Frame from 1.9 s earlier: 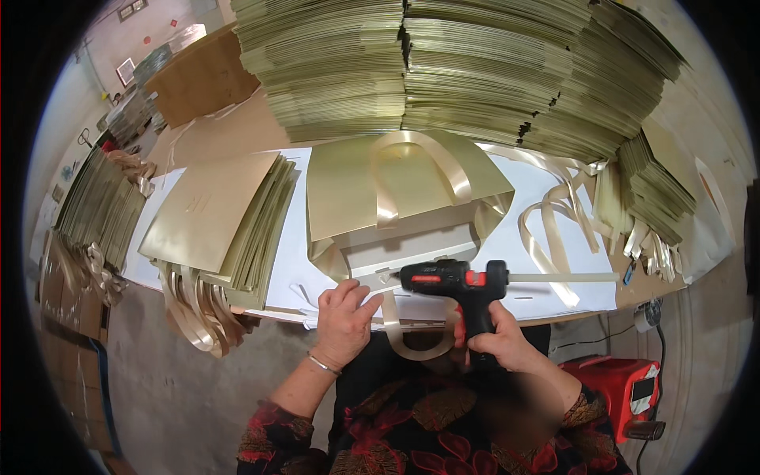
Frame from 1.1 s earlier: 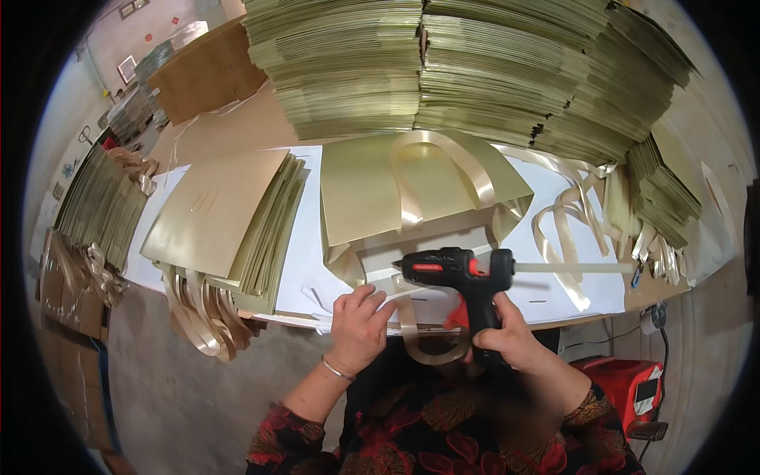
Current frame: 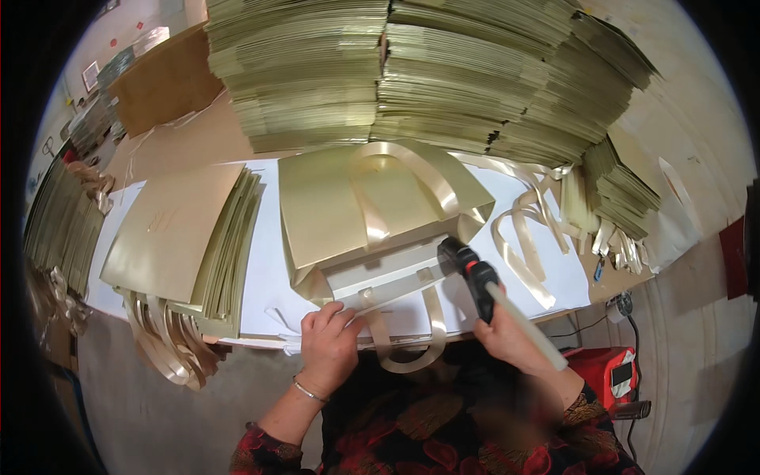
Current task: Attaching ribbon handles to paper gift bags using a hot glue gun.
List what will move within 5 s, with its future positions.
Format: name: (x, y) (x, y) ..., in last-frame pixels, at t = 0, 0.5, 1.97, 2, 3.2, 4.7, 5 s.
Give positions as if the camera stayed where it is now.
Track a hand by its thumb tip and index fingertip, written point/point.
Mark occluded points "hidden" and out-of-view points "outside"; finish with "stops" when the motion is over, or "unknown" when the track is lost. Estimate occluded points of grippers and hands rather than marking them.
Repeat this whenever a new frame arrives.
black and red hot glue gun: (473, 273) (481, 284) (637, 317) (627, 308) stops
gold paper gift bag: (380, 216) (382, 218) (412, 202) (396, 205) (366, 199) (390, 282) (389, 286)
left hand: (351, 333)/(362, 322) (349, 332)/(359, 322) (402, 287)/(415, 253) (417, 292)/(429, 253) (341, 287)/(333, 240) (282, 353)/(273, 345) (325, 363)/(328, 337)
right hand: (477, 325)/(482, 278) (496, 339)/(489, 284) (625, 317)/(633, 310) (625, 313)/(632, 309) (442, 243)/(449, 243) (512, 299)/(505, 295) (497, 308)/(490, 301)

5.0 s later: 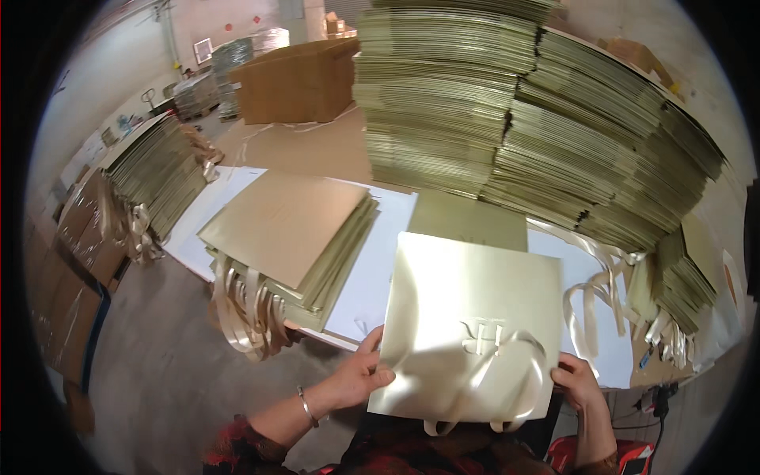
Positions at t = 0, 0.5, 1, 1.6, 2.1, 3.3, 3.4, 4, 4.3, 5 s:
gold paper gift bag: (469, 327) (277, 215) (288, 232) (284, 231) (299, 223) stops
gold paper gift bag: (469, 223) (469, 223) (459, 246) (473, 259) (502, 282) (492, 265) (495, 265) (498, 265) (486, 267) (505, 269)
champagne satin ribbon: hidden hidden hidden hidden hidden (575, 286) (577, 282) (597, 291) (592, 308) (543, 362)
left hand: (394, 374)/(403, 355) (267, 240)/(266, 216) (291, 232)/(282, 221) (317, 235)/(297, 210) (485, 327)/(485, 312) (441, 321)/(445, 291) (447, 321)/(449, 291) (461, 323)/(456, 299) (455, 316)/(450, 302) (475, 306)/(471, 304)
right hand: (550, 370)/(545, 362) (324, 245)/(330, 237) (480, 322)/(480, 281) (500, 309)/(505, 301) (535, 304)/(540, 303) (575, 338)/(578, 340) (583, 332)/(584, 332) (560, 320)/(559, 312) (537, 319)/(540, 312) (478, 332)/(473, 333)

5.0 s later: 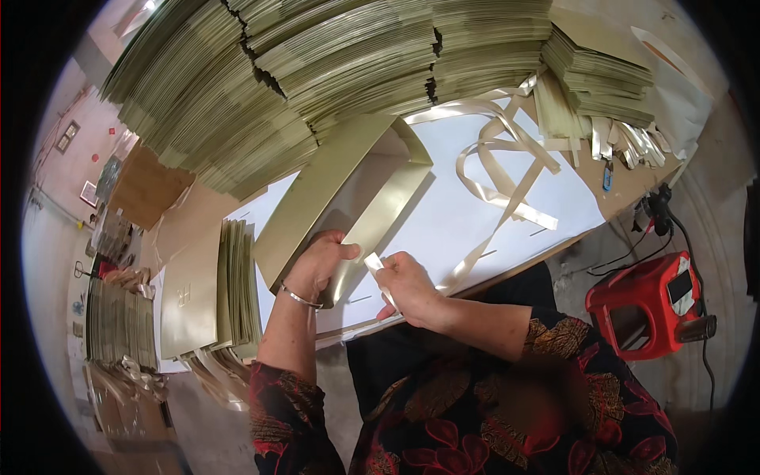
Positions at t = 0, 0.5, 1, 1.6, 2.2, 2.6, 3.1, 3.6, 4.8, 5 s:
champagne satin ribbon: (473, 255) (468, 259) (468, 275) (519, 341) (418, 347) (414, 346) (410, 345) (412, 346) (421, 351) (421, 349)
left hand: (360, 249)/(361, 247) (362, 254)/(359, 251) (357, 261)/(355, 252) (339, 267)/(334, 261) (385, 233)/(381, 222) (381, 228)/(384, 219) (383, 228)/(386, 215) (384, 227)/(383, 217) (344, 287)/(324, 260) (334, 281)/(320, 267)
right hand: (377, 271)/(379, 273) (367, 276)/(371, 279) (383, 297)/(380, 303) (688, 380)/(693, 369) (403, 242)/(409, 249) (396, 237)/(403, 246) (394, 237)/(400, 247) (390, 235)/(396, 249) (397, 223)/(397, 211) (407, 227)/(411, 224)

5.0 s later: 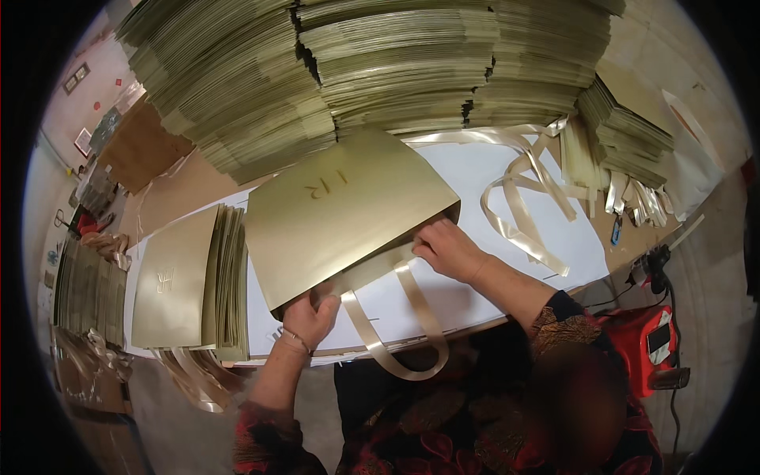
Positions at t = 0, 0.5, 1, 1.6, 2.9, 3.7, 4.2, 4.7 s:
black and red hot glue gun: (653, 264) (653, 264) (653, 264) (653, 264) (603, 259) (481, 277) (478, 281) (423, 303)
left hand: (335, 294)/(322, 276) (353, 328)/(356, 319) (414, 282)/(408, 251) (424, 302)/(417, 271) (395, 262)/(398, 261) (403, 280)/(407, 278) (352, 340)/(358, 326) (355, 340)/(362, 326)
right hand: (420, 250)/(423, 246) (448, 284)/(442, 274) (432, 317)/(430, 309) (438, 335)/(436, 316) (602, 312)/(590, 272) (474, 320)/(474, 301) (478, 325)/(476, 312) (431, 347)/(428, 329)

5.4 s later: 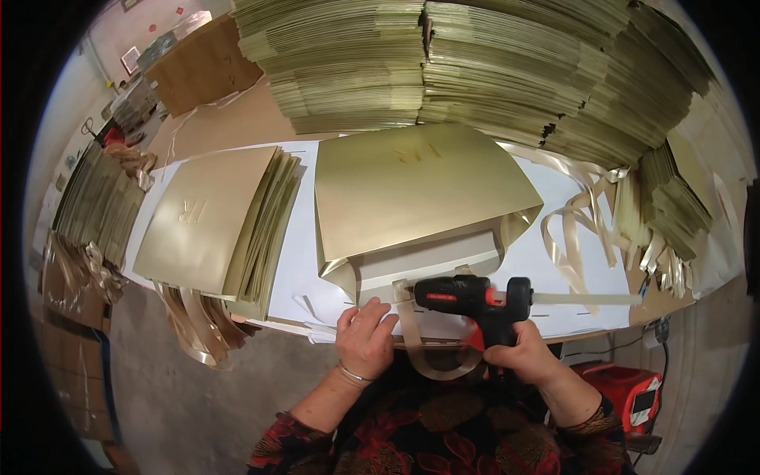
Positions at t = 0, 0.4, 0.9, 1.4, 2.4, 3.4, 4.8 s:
black and red hot glue gun: (484, 304) (427, 272) (490, 271) (507, 284) (671, 334) (666, 331) (666, 331)
gold paper gift bag: (422, 204) (419, 203) (422, 207) (416, 206) (437, 190) (413, 199) (403, 204)
champagne satin ribbon: (444, 374) (444, 374) (444, 374) (444, 374) (444, 374) (444, 374) (485, 400)
champagne satin ribbon: hidden hidden hidden (548, 223) (548, 223) (548, 223) (543, 199)
left hand: (384, 327)/(394, 317) (383, 327)/(393, 318) (385, 327)/(397, 318) (380, 325)/(392, 316) (422, 258)/(445, 234) (413, 291)/(397, 256) (405, 216)/(405, 201)
right hand: (485, 352)/(477, 335) (424, 324)/(419, 309) (485, 315)/(492, 288) (510, 331)/(516, 283) (663, 342)/(669, 336) (505, 247)/(510, 245) (569, 250)/(572, 249)

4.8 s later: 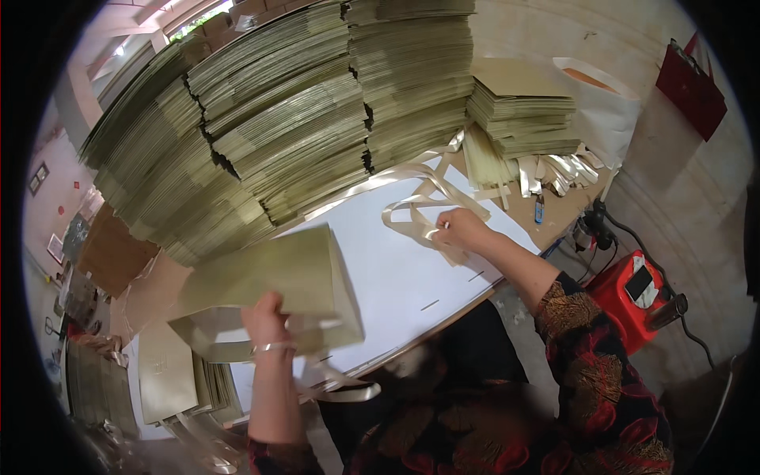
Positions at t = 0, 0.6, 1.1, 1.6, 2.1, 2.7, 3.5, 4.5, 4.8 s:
gold paper gift bag: (271, 291) (224, 272) (293, 283) (305, 283) (313, 280) (290, 280) (286, 285) (292, 280) (293, 282)
champagne satin ribbon: (350, 394) (180, 226) (254, 253) (270, 240) (271, 240) (250, 250) (240, 257) (231, 270) (233, 269)
champagne satin ribbon: (398, 211) (412, 203) (441, 278) (422, 303) (420, 306) (413, 403) (398, 391) (388, 399) (390, 402)
left hand: (275, 298)/(272, 288) (225, 337)/(226, 307) (311, 327)/(302, 318) (326, 321)/(326, 317) (331, 324)/(328, 318) (306, 334)/(299, 324) (331, 294)/(318, 273) (335, 293)/(331, 291) (339, 297)/(336, 295)
right hand: (437, 236)/(443, 232) (324, 140)/(319, 130) (341, 350)/(350, 357) (335, 341)/(336, 348) (333, 348)/(336, 353) (426, 421)/(435, 410) (348, 298)/(356, 299) (336, 307)/(349, 312) (341, 310)/(354, 301)

